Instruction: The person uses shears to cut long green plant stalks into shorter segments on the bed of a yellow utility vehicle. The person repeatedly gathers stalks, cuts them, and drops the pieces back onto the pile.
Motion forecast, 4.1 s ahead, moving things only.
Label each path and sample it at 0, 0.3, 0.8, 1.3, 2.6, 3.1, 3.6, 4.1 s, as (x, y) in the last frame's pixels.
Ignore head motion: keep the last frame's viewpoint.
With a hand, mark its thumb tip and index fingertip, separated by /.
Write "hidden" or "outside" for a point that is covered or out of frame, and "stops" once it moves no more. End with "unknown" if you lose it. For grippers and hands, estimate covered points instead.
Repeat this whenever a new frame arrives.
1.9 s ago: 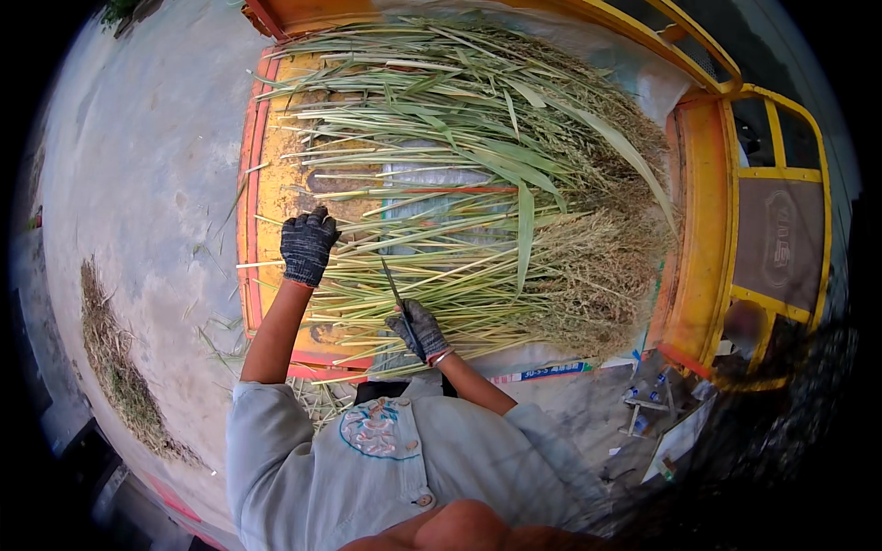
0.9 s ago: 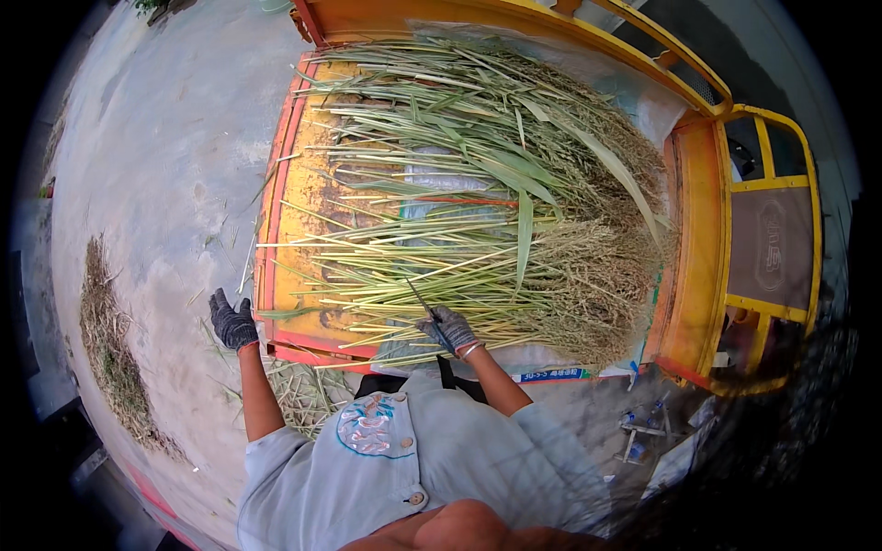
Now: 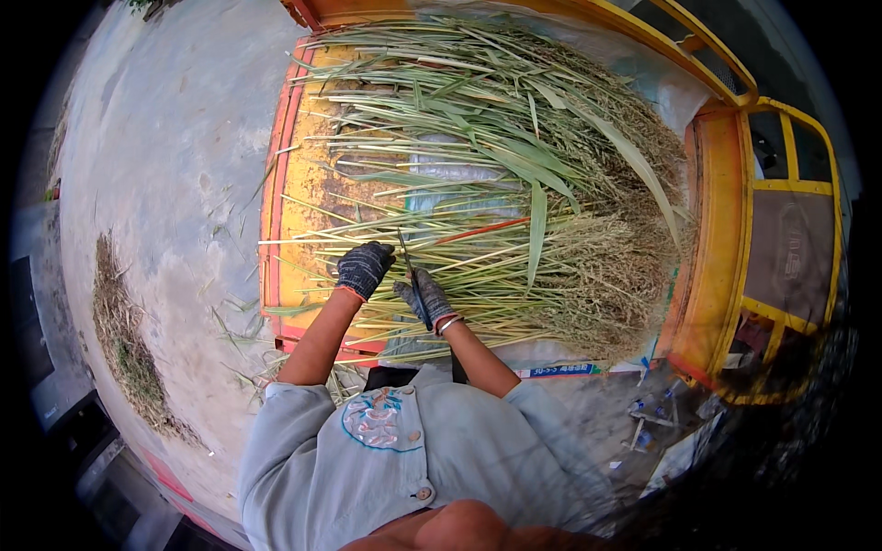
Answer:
metal shears: (415, 280) (413, 295) (423, 306) (454, 291) (443, 306) (454, 294) (453, 294) (460, 292)
left hand: (392, 259)/(388, 250) (395, 283)/(389, 275) (251, 240)/(225, 227) (382, 186)/(379, 179) (239, 270)/(207, 273) (362, 157)/(362, 148) (359, 163)/(355, 153) (364, 162)/(362, 159)
right hand: (394, 288)/(409, 279) (395, 302)/(412, 301) (407, 316)/(422, 310) (437, 303)/(451, 297) (427, 319)/(441, 308) (438, 305)/(452, 297) (437, 306)/(451, 297) (444, 303)/(458, 296)

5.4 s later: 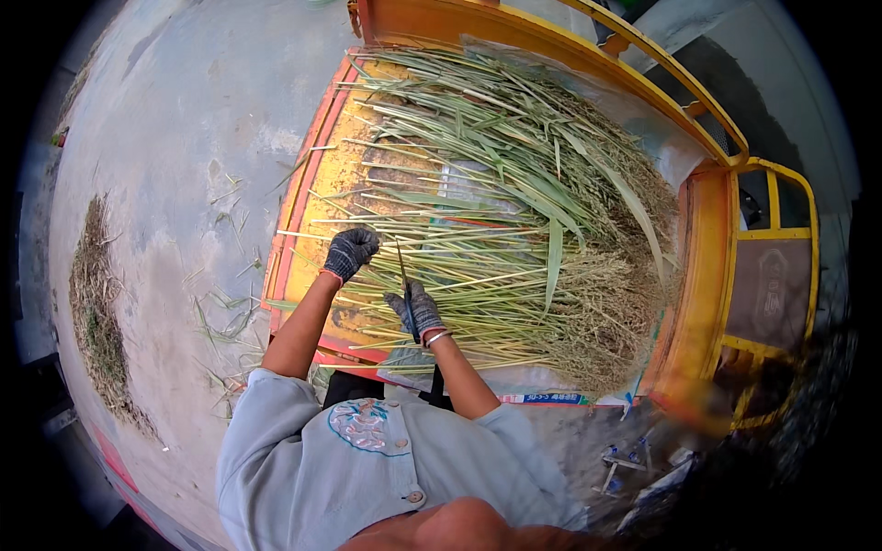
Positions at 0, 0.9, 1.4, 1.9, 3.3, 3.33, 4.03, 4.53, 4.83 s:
metal shears: (407, 289) (394, 281) (411, 274) (374, 246) (376, 255) (375, 260) (374, 252) (406, 268) (389, 254)
green plant stalk: hidden hidden (426, 185) (414, 212) (417, 209) (416, 211) hidden hidden hidden
left hand: (377, 242)/(375, 243) (293, 205)/(277, 201) (350, 181)/(350, 179) (352, 225)/(349, 218) (355, 206)/(352, 207) (355, 207)/(353, 211) (320, 211)/(315, 211) (343, 152)/(342, 152) (331, 168)/(335, 155)
right hand: (385, 298)/(406, 289) (375, 292)/(390, 294) (392, 279)/(407, 276) (356, 250)/(372, 257) (358, 263)/(373, 258) (358, 266)/(374, 261) (360, 259)/(370, 264) (390, 272)/(402, 272) (374, 264)/(386, 262)

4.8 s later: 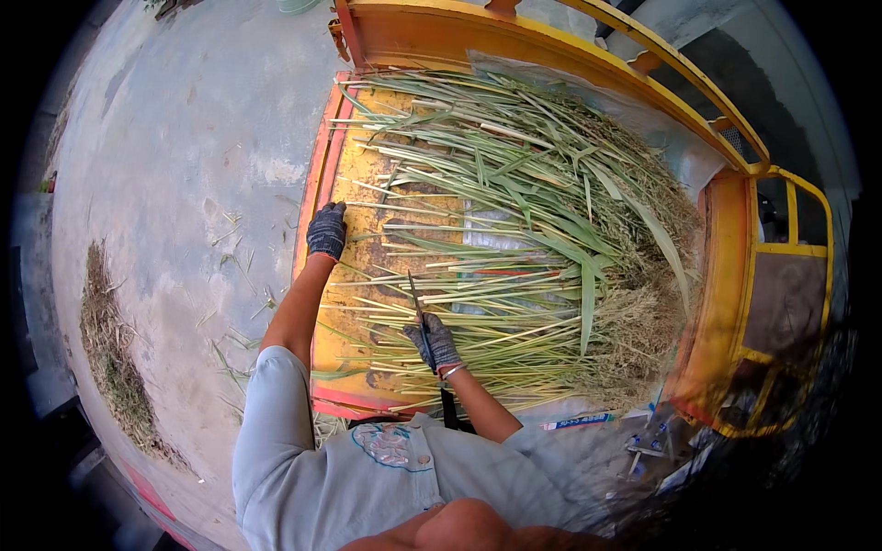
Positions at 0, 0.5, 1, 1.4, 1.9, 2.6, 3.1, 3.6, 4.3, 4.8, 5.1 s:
metal shears: (420, 317) (416, 333) (422, 342) (380, 334) (385, 347) (428, 362) (374, 345) (383, 356) (454, 403) (439, 427) (390, 412)
green plant stalk: (413, 211) (424, 232) (433, 229) (422, 284) hidden hidden hidden hidden hidden hidden hidden
green plant stalk: hidden hidden hidden hidden hidden (435, 238) (416, 307) hidden hidden hidden hidden
left hand: (340, 223)/(343, 208) (341, 237)/(344, 234) (353, 231)/(351, 230) (352, 305)/(344, 302) (319, 315)/(312, 311) (341, 229)/(340, 226) (339, 326)/(340, 320) (330, 337)/(329, 333) (295, 388)/(294, 390) (291, 452)/(286, 447) (255, 415)/(250, 410)
right hand: (406, 331)/(418, 324) (400, 345)/(413, 337) (406, 353)/(420, 341) (364, 347)/(380, 337) (369, 364)/(384, 359) (409, 372)/(424, 363) (358, 362)/(372, 347) (371, 368)/(382, 363) (443, 410)/(448, 410) (426, 430)/(430, 431) (378, 413)/(382, 415)

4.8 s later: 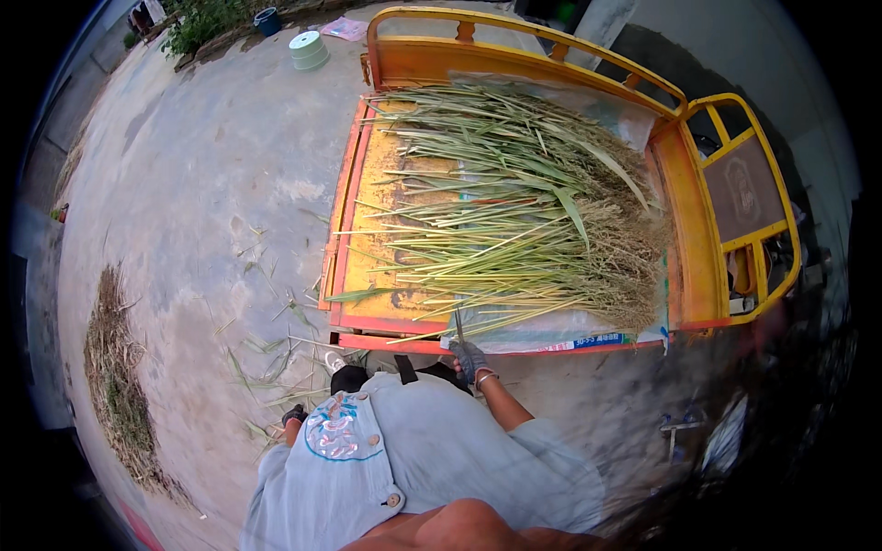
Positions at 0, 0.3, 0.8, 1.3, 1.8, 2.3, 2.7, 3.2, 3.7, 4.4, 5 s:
metal shears: (462, 342) (415, 328) (346, 310) (342, 268) (389, 208) (397, 180) (390, 180) (389, 179) (418, 199) (389, 219) (437, 203)
green plant stalk: hidden hidden hidden hidden hidden (428, 133) (409, 140) (404, 150) hidden hidden hidden
bunch of leafy stalks: hidden hidden hidden hidden hidden hidden hidden hidden (468, 165) (494, 169) (495, 183)
left hand: (308, 417)/(302, 415) (274, 379)/(269, 376) (230, 379)/(228, 378) (231, 326)/(228, 322) (278, 172)/(276, 175) (389, 150)/(394, 146) (382, 160)/(381, 160) (374, 167)/(371, 168) (376, 123)/(368, 122) (459, 172)/(464, 172) (424, 201)/(442, 196)
right hand: (450, 344)/(454, 350) (403, 329)/(407, 336) (337, 310)/(342, 318) (337, 266)/(336, 278) (378, 203)/(379, 212) (382, 173)/(393, 190) (384, 173)/(389, 184) (377, 182)/(387, 188) (411, 198)/(408, 201) (380, 210)/(384, 220) (436, 192)/(443, 203)

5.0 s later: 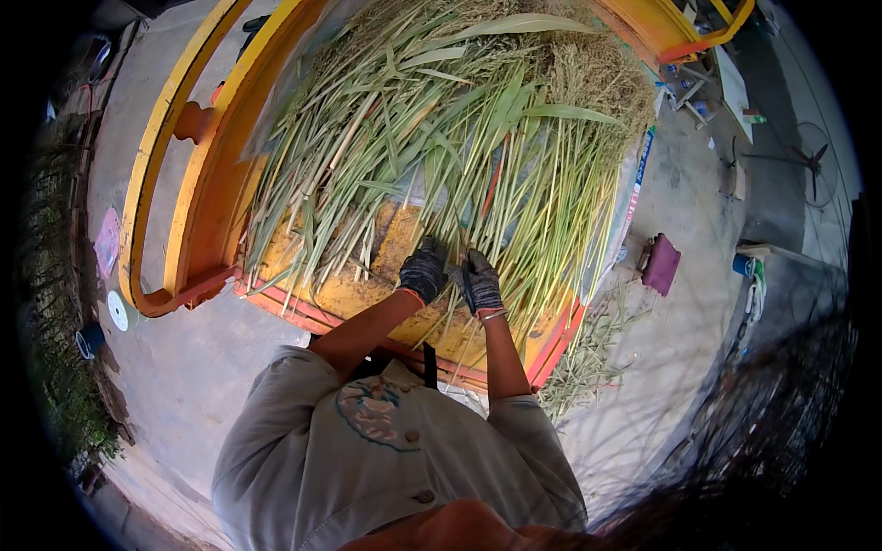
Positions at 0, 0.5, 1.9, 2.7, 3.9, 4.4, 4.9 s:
metal shears: (464, 269) (476, 233) (391, 306) (380, 318) (421, 319) (418, 332) (414, 325)
bunch of leafy stalks: (469, 179) (492, 183) (443, 223) stops
green plant stalk: hidden hidden hidden hidden hidden (378, 214) (397, 237)
left hand: (440, 273)/(436, 243) (365, 229)/(354, 205) (352, 309)/(353, 305) (349, 299)/(350, 301) (294, 322)/(281, 315) (371, 270)/(366, 267) (383, 307)/(380, 308)
right hand: (451, 267)/(461, 257) (459, 237)/(479, 235) (388, 326)/(398, 310) (380, 333)/(387, 325) (416, 338)/(430, 326) (411, 349)/(424, 332) (413, 332)/(414, 332)

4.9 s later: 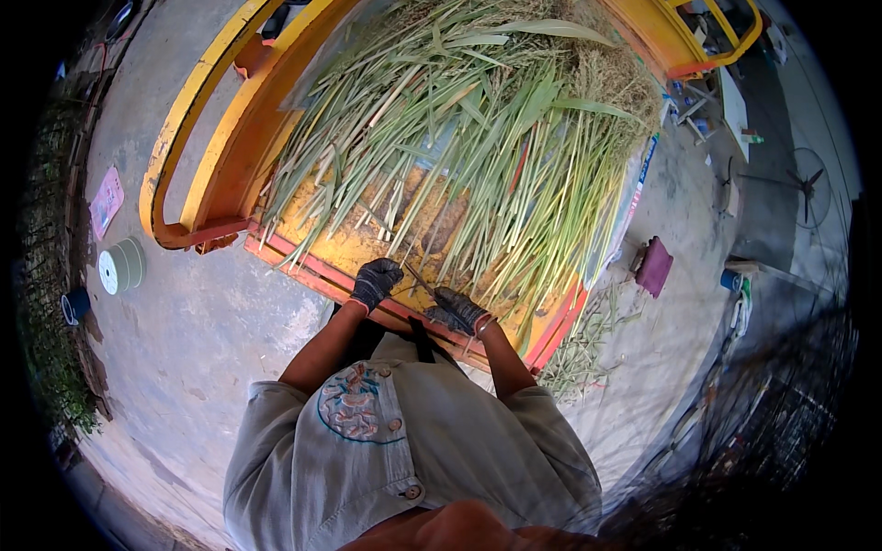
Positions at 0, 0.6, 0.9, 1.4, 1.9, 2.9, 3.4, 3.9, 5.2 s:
metal shears: (429, 291) (419, 255) (431, 240) (423, 242) (423, 245) (425, 228) (429, 231) (417, 237) (397, 200)
green plant stalk: hidden hidden (398, 165) (408, 180) (393, 205) hidden hidden hidden hidden
green plant stalk: hidden hidden hidden hidden hidden hidden hidden (309, 155) (339, 166)
left hand: (398, 271)/(395, 272) (331, 278)/(321, 274) (390, 215)/(382, 212) (404, 228)/(394, 226) (386, 256)/(377, 255) (418, 250)/(413, 234) (341, 222)/(328, 210) (292, 205)/(292, 211) (311, 220)/(306, 211)
right hand: (428, 297)/(427, 298) (412, 266)/(417, 271) (422, 243)/(425, 250) (424, 255)/(427, 250) (424, 262)/(431, 247) (416, 240)/(421, 233) (420, 238)/(425, 241) (403, 249)/(417, 240) (388, 210)/(393, 218)

